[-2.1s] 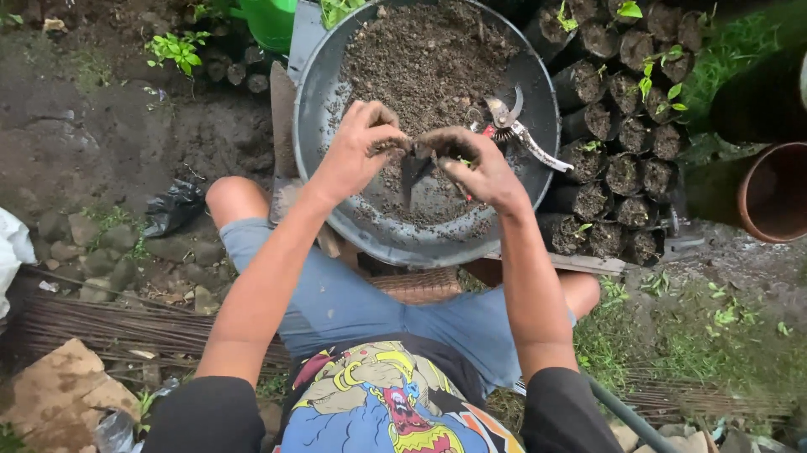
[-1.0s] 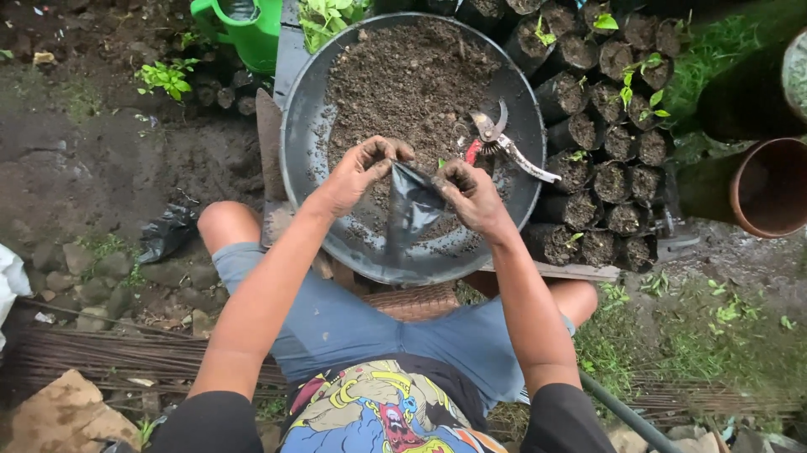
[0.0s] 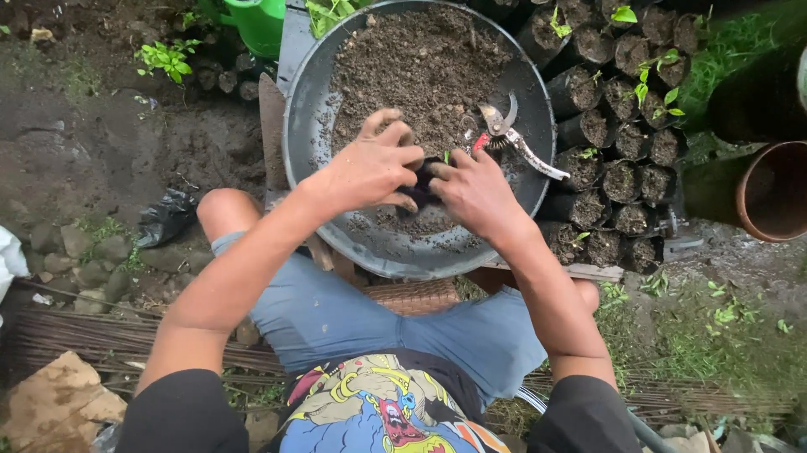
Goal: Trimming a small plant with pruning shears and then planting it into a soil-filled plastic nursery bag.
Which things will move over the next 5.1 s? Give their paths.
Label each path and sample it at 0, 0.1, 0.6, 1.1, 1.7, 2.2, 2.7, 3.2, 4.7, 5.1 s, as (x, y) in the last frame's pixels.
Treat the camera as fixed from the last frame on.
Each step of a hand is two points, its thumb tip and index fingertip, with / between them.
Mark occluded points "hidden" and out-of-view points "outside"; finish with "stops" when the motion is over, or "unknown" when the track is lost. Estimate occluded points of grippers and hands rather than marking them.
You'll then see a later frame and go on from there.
black plastic nursery bag: (422, 186) (424, 181) (408, 184) (378, 177) (366, 191) (358, 179) (388, 149) (390, 148) stops
left hand: (414, 208)/(399, 183) (416, 211)/(399, 186) (404, 179)/(391, 164) (358, 180)/(355, 174) (344, 175)/(338, 185) (339, 169)/(341, 159) (372, 127)/(369, 125) (387, 118)/(374, 94) (382, 139)/(380, 133) (383, 143)/(380, 133)
right hand: (442, 189)/(444, 192) (445, 189)/(445, 191) (426, 201)/(426, 203) (419, 146)/(413, 138) (367, 124)/(376, 109) (373, 154)/(377, 127) (404, 115)/(408, 109) (428, 71)/(453, 72) (433, 78)/(408, 94) (428, 84)/(419, 81)

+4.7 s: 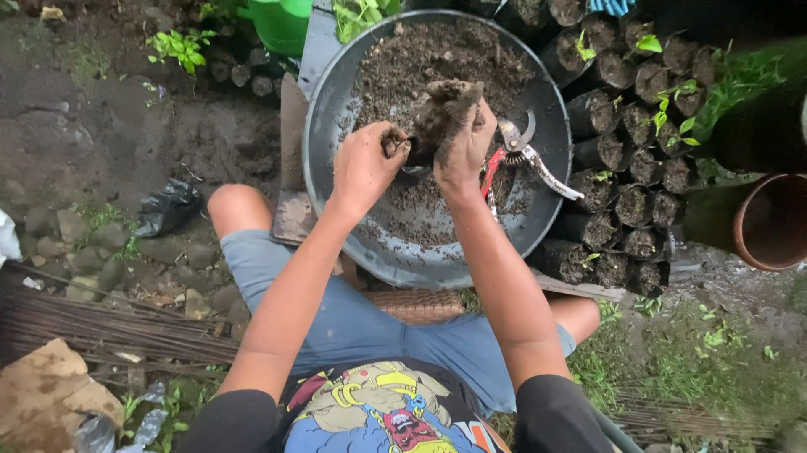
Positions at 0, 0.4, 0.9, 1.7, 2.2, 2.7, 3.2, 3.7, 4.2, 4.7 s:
black plastic nursery bag: (415, 161) (416, 158) (416, 155) (413, 154) (418, 161) (418, 175) (402, 171) (403, 176) (403, 172) (402, 181)
left hand: (403, 149)/(401, 143) (403, 153)/(401, 143) (397, 149)/(400, 137) (405, 179)/(400, 169) (390, 185)/(394, 166) (411, 169)/(398, 151) (384, 154)/(376, 145) (385, 153)/(383, 152) (410, 197)/(368, 141) (394, 204)/(385, 156)
right hand: (465, 95)/(437, 108) (458, 100)/(448, 96) (477, 109)/(446, 103) (414, 189)/(416, 175) (425, 193)/(432, 178) (423, 199)/(417, 189) (430, 179)/(427, 160) (423, 118)/(434, 116) (405, 102)/(418, 85) (397, 127)/(406, 109)

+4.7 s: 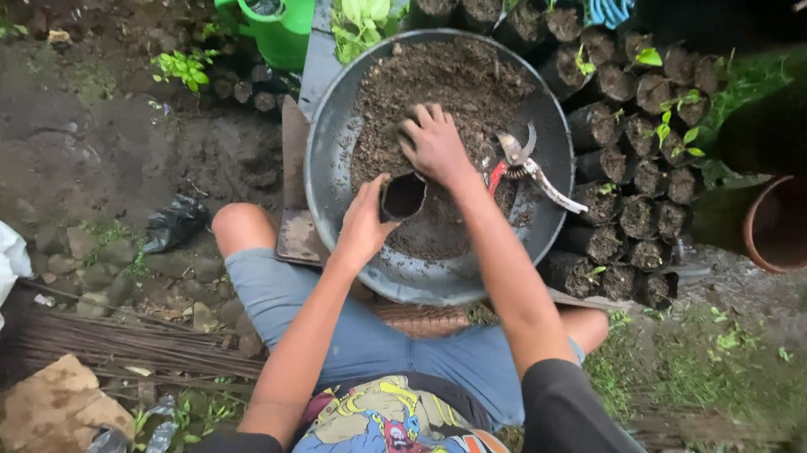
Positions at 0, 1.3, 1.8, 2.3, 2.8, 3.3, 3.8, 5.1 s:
black plastic nursery bag: (403, 198) (427, 205) (425, 206) (416, 208) (414, 208) (411, 209) (418, 206) (412, 199)
left hand: (397, 221)/(386, 174) (428, 200)/(413, 180) (411, 186)/(404, 189) (411, 185)/(409, 157) (410, 186)/(407, 168) (412, 182)/(407, 171) (410, 194)/(400, 171) (399, 222)/(399, 176)
right hand: (398, 143)/(406, 124) (436, 101)/(437, 102) (488, 103)/(459, 129) (460, 142)/(456, 142) (479, 161)/(460, 150) (454, 186)/(464, 170) (425, 196)/(434, 170) (414, 115)/(427, 98)

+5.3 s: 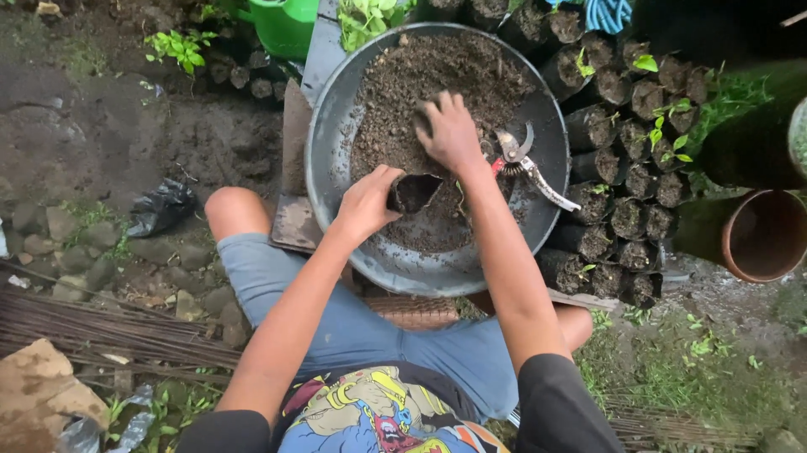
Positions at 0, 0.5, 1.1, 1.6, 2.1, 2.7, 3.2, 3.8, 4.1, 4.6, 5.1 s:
black plastic nursery bag: (414, 193) (419, 205) (431, 202) (424, 201) (413, 192) (415, 196) stops
left hand: (399, 216)/(402, 176) (396, 225)/(401, 188) (416, 193)/(404, 186) (414, 175)/(414, 177) (407, 173)/(400, 150) (407, 173)/(403, 169) (407, 176)/(406, 169) (413, 178)/(409, 168) (411, 178)/(410, 167) (406, 185)/(406, 158) (406, 187)/(398, 155)
right hand: (415, 132)/(419, 107) (398, 147)/(390, 126) (401, 134)/(406, 109) (408, 122)/(416, 128) (469, 90)/(478, 90) (449, 142)/(450, 140) (458, 147)/(449, 134) (474, 150)/(466, 127) (471, 151)/(499, 143) (452, 156)/(455, 138) (426, 197)/(435, 187)

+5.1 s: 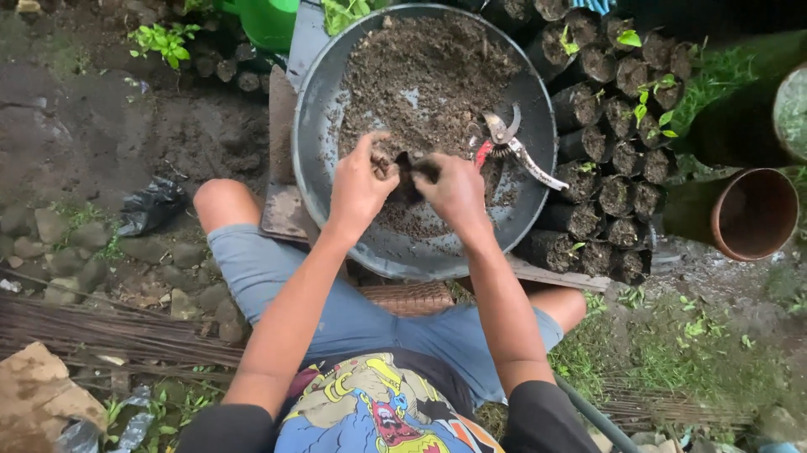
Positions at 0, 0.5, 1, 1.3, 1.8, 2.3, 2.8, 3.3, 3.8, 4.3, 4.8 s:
left hand: (393, 170)/(383, 137) (379, 207)/(372, 159) (394, 209)/(386, 155) (392, 205)/(388, 160) (399, 206)/(388, 159) (394, 206)/(389, 157) (397, 208)/(390, 156) (397, 205)/(392, 153) stops
right hand: (414, 181)/(423, 171) (398, 131)/(385, 111) (411, 118)/(415, 122) (459, 91)/(461, 99) (473, 106)/(446, 104) (447, 124)/(448, 112) (489, 152)/(449, 123) (413, 180)/(402, 174) (428, 108)/(432, 92) (394, 125)/(396, 105) (401, 128)/(411, 106)

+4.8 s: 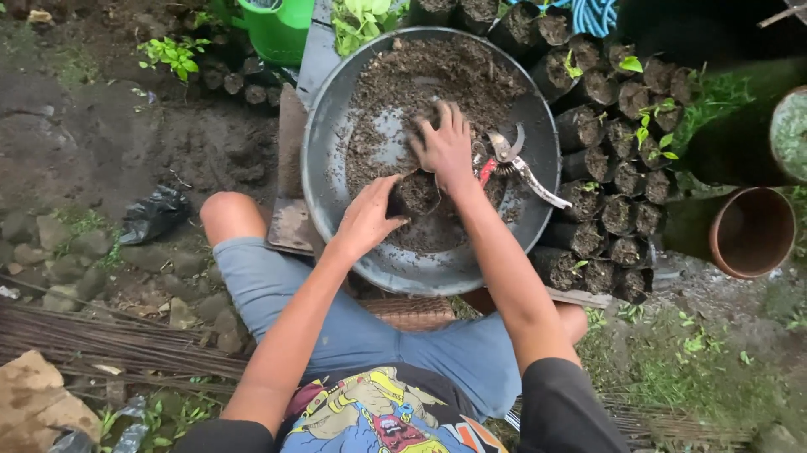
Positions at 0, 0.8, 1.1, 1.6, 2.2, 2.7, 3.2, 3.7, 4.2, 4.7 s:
small green seedling: (458, 193) (458, 193) (458, 193) (458, 193) (458, 193) (458, 193) (458, 193) (461, 192) (462, 175) (435, 170)
left hand: (404, 218)/(400, 176) (400, 221)/(395, 177) (398, 221)/(391, 179) (408, 224)/(403, 170) (402, 217)/(403, 166) (408, 214)/(405, 167) (409, 202)/(398, 173) (404, 199)/(397, 175) (418, 219)/(402, 176) (417, 197)/(408, 186)
right hand: (407, 145)/(417, 123) (484, 116)/(459, 131) (452, 153)/(457, 142) (481, 183)/(466, 152) (422, 213)/(409, 180) (463, 196)/(458, 189) (457, 212)/(472, 208) (449, 218)/(460, 213) (447, 192)/(451, 189) (428, 192)/(431, 183)

